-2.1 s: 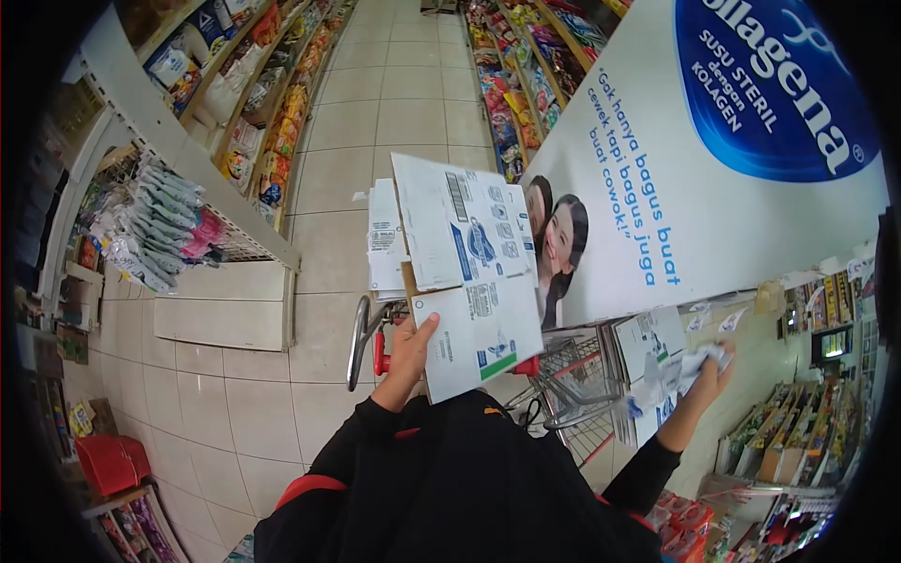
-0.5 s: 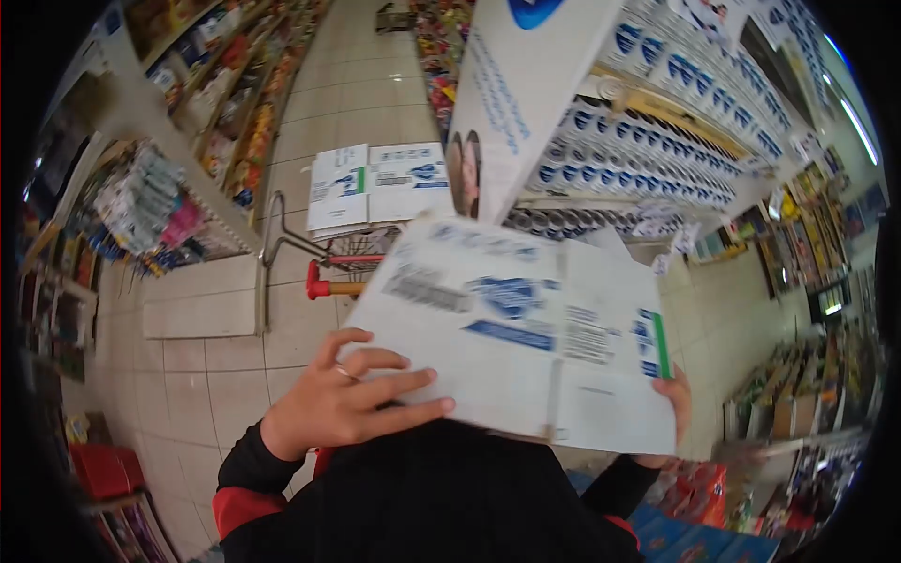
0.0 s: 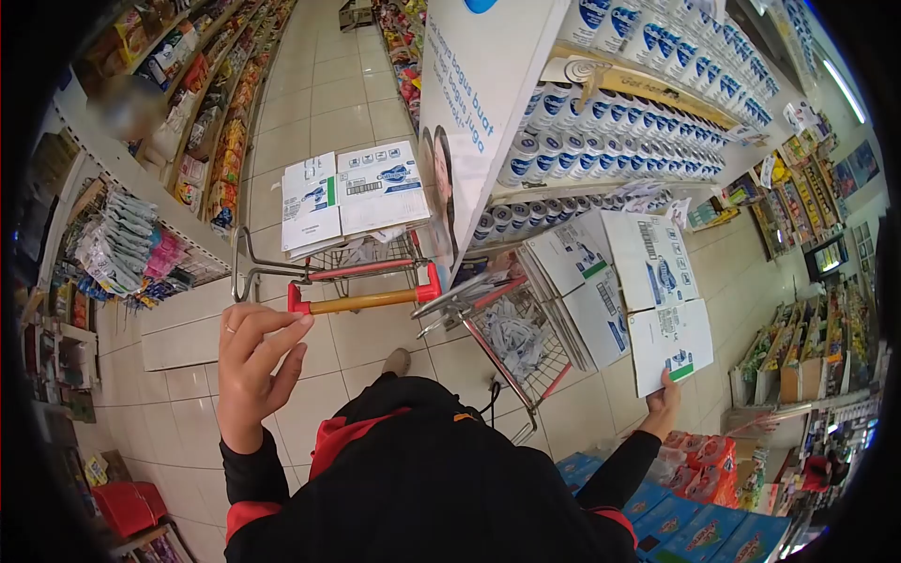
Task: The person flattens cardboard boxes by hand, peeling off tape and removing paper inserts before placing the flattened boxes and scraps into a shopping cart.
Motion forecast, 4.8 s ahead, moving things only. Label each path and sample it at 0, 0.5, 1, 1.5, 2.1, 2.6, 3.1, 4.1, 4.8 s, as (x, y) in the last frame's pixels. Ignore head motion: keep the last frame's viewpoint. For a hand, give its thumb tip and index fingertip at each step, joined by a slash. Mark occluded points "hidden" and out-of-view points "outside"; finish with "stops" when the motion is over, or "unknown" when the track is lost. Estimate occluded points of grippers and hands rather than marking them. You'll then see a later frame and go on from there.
flattened white Collagena carton: (659, 298) (597, 284) stops
flattened white Collagena carton: (352, 196) (352, 196) (352, 196) (352, 196) (355, 185) (342, 91) (337, 121) (237, 78) (183, 167)
crumpled printed tape strip: hidden hidden hidden hidden hidden hidden (357, 77) (450, 202) (480, 222)
left hand: (294, 347)/(305, 322) (250, 308)/(254, 286) (328, 243)/(333, 227) (357, 234)/(364, 193) (359, 200)/(362, 184) (295, 97)/(306, 85) (276, 112)/(288, 103) (191, 76)/(182, 79) (207, 174)/(221, 175)
right hand: (667, 368)/(668, 360) (625, 340)/(625, 338) (618, 347)/(624, 353) (612, 438)/(622, 442) (595, 389)/(601, 386) (454, 174)/(459, 166) (344, 87)/(365, 89) (474, 178)/(467, 185) (470, 262)/(490, 209)

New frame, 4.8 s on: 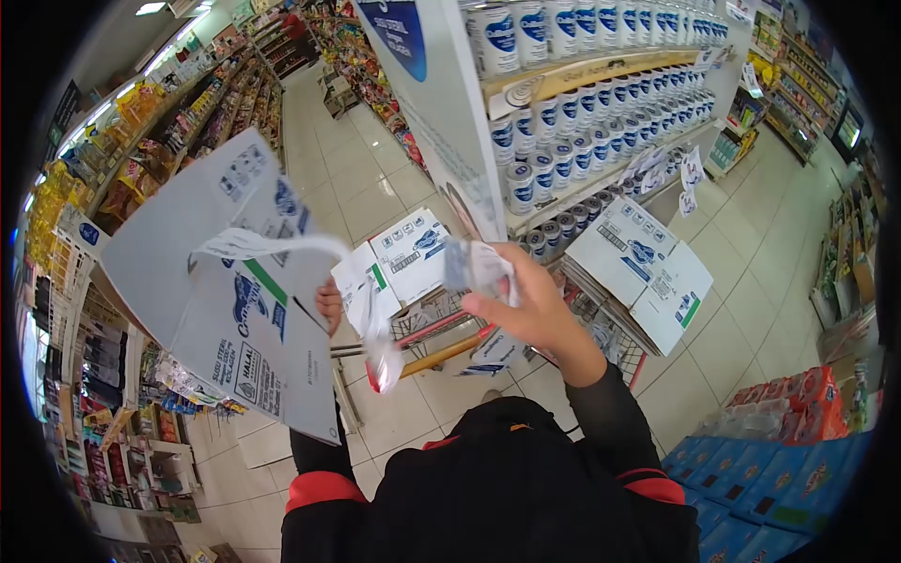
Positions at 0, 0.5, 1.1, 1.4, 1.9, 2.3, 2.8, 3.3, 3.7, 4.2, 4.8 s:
flattened white Collagena carton: (239, 289) (376, 314) (400, 311) (366, 315) (289, 390) (253, 395) (283, 320) (465, 264) (575, 303) (665, 273) (640, 270)
crumpled printed tape strip: (472, 267) (461, 304) (503, 354) (451, 384) (613, 349) (605, 350) (605, 348) hidden hidden hidden hidden
left hand: (263, 290)/(275, 287) (315, 292)/(330, 293) (356, 288)/(370, 291) (372, 298)/(386, 304) (368, 343)/(381, 348) (333, 356)/(348, 357) (425, 317)/(462, 337) (632, 392)/(653, 413) (605, 373)/(621, 400) (482, 329)/(507, 328) (378, 320)/(396, 314)
right hand: (471, 301)/(479, 253) (458, 330)/(464, 262) (496, 334)/(481, 332) (452, 375)/(458, 363) (610, 350)/(610, 343) (607, 350)/(613, 346) (613, 355)/(615, 347) (637, 330)/(631, 335) (688, 358)/(686, 335) (702, 332)/(704, 327) (683, 312)/(686, 310)

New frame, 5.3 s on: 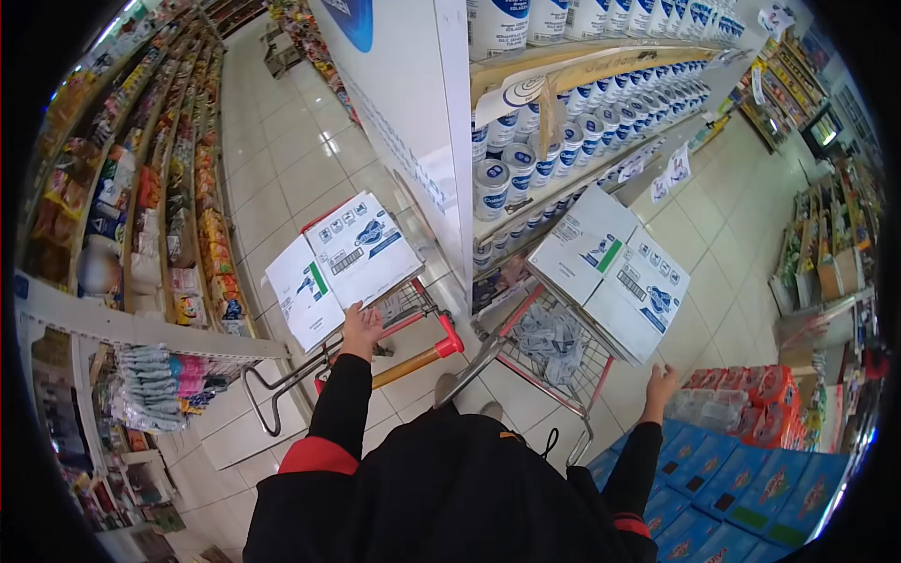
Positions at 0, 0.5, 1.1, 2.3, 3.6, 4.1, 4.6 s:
flattened white Collagena carton: (342, 267) (341, 266) (324, 282) (817, 429) (608, 407) (652, 341) (691, 353)
crumpled printed tape strip: hidden hidden hidden hidden (694, 402) (718, 458) (639, 474)
left hand: (361, 301)/(367, 305) (348, 298)/(357, 307) (324, 311)/(318, 314) (606, 525)/(625, 430) (492, 383)/(496, 363) (598, 341)/(595, 322) (666, 337)/(663, 327)
right hand: (655, 365)/(668, 364) (650, 443)/(654, 446) (654, 424)/(661, 422) (728, 482)/(743, 472) (720, 398)/(703, 401) (713, 455)/(712, 443) (621, 467)/(624, 466)

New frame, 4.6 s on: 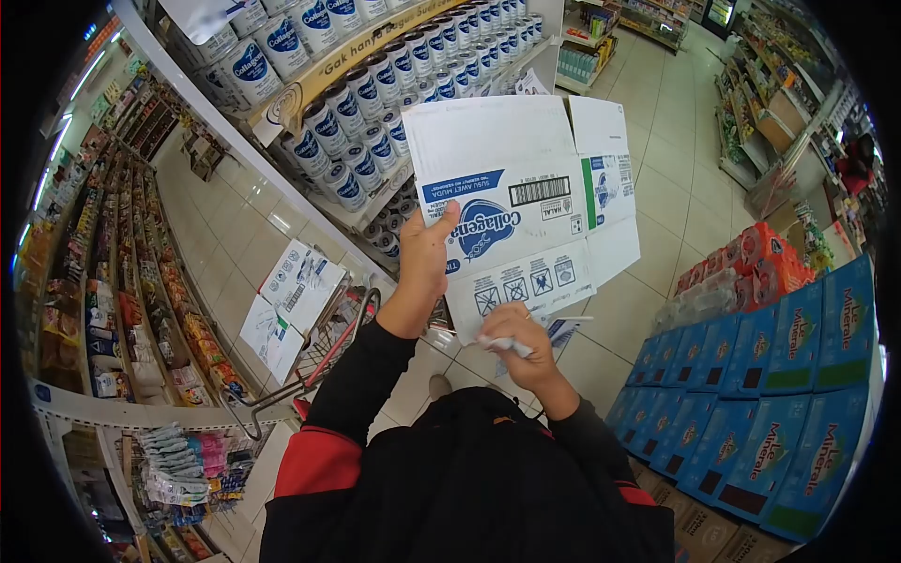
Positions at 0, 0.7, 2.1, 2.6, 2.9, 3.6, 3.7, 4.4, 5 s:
flattened white Collagena carton: (518, 211) (413, 177) (526, 193) (510, 205) stops
flattened white Collagena carton: (290, 307) (290, 307) (290, 307) (290, 307) (290, 307) (290, 307) (283, 298) (220, 307) (114, 319)
crumpled printed tape strip: (518, 346) (513, 257) hidden hidden hidden hidden hidden hidden hidden
left hand: (454, 203)/(458, 199) (346, 199)/(348, 194) (372, 251)/(366, 206) (223, 338)/(211, 322) (261, 353)/(254, 343) (307, 321)/(313, 322) (308, 326)/(313, 329) (245, 348)/(249, 340) (166, 408)/(157, 387)
right hand: (488, 342)/(490, 340) (523, 273)/(527, 257) (617, 254)/(612, 242) (580, 230)/(577, 219) (581, 240)/(584, 232) (621, 374)/(629, 371) (623, 374)/(630, 370) (569, 277)/(573, 263) (312, 302)/(307, 279)

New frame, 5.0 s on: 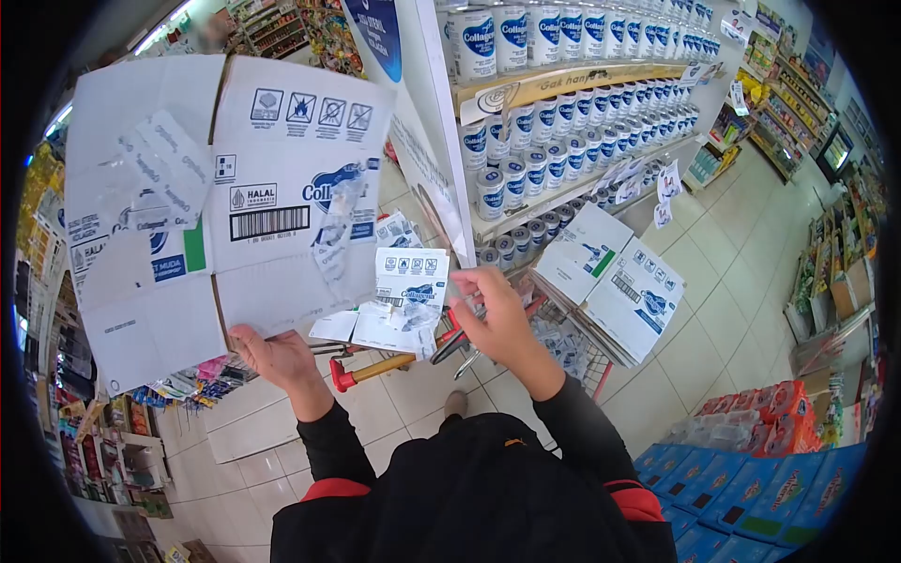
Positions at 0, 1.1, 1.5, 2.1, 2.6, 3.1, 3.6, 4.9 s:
flattened white Collagena carton: (218, 211) (573, 235) (618, 294) (611, 325) (578, 295) (583, 301) (555, 250) (638, 272)
crumpled printed tape strip: hidden (690, 337) (647, 304) (698, 291) (632, 247) (623, 307) (585, 380) hidden
left hand: (228, 331)/(224, 301) (492, 327)/(486, 320) (540, 337)/(532, 322) (512, 348)/(489, 352) (503, 322)/(495, 317) (515, 305)/(505, 303) (483, 262)/(474, 264) (584, 298)/(597, 307)
right hand: (456, 302)/(461, 279) (701, 336)/(699, 322) (642, 316)/(675, 285) (706, 292)/(701, 301) (612, 267)/(627, 262) (621, 311)/(612, 304) (601, 363)/(602, 356) (690, 372)/(686, 353)

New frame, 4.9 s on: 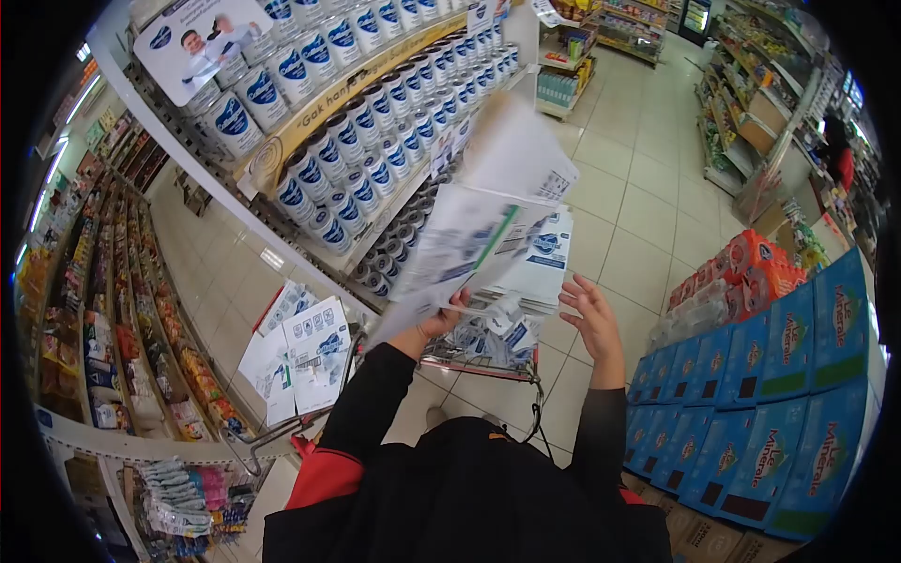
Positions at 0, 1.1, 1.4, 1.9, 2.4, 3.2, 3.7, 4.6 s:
flattened white Collagena carton: (472, 232) (470, 279) (389, 253) (409, 260) (489, 221) (494, 239) (497, 241) (477, 250)
flattened white Collagena carton: (307, 360) (307, 360) (307, 360) (307, 360) (307, 360) (307, 360) (242, 343) (163, 352)
crumpled printed tape strip: hidden (602, 299) (536, 287) hidden hidden hidden hidden hidden
clear printed tape strip: (329, 360) (329, 360) (329, 360) (329, 360) (329, 360) (329, 360) (329, 360) (281, 371)
left hand: (444, 281)/(462, 282) (438, 322)/(448, 334) (402, 310)/(418, 316) (419, 318)/(427, 327) (418, 321)/(444, 329) (320, 420)/(326, 422) (328, 396)/(333, 401) (263, 389)/(263, 386)
right hand: (585, 296)/(577, 278) (651, 257)/(636, 262) (547, 292)/(546, 289) (525, 302)/(515, 295) (570, 277)/(566, 276) (559, 272)/(559, 273) (558, 286)/(567, 287) (513, 296)/(516, 286)

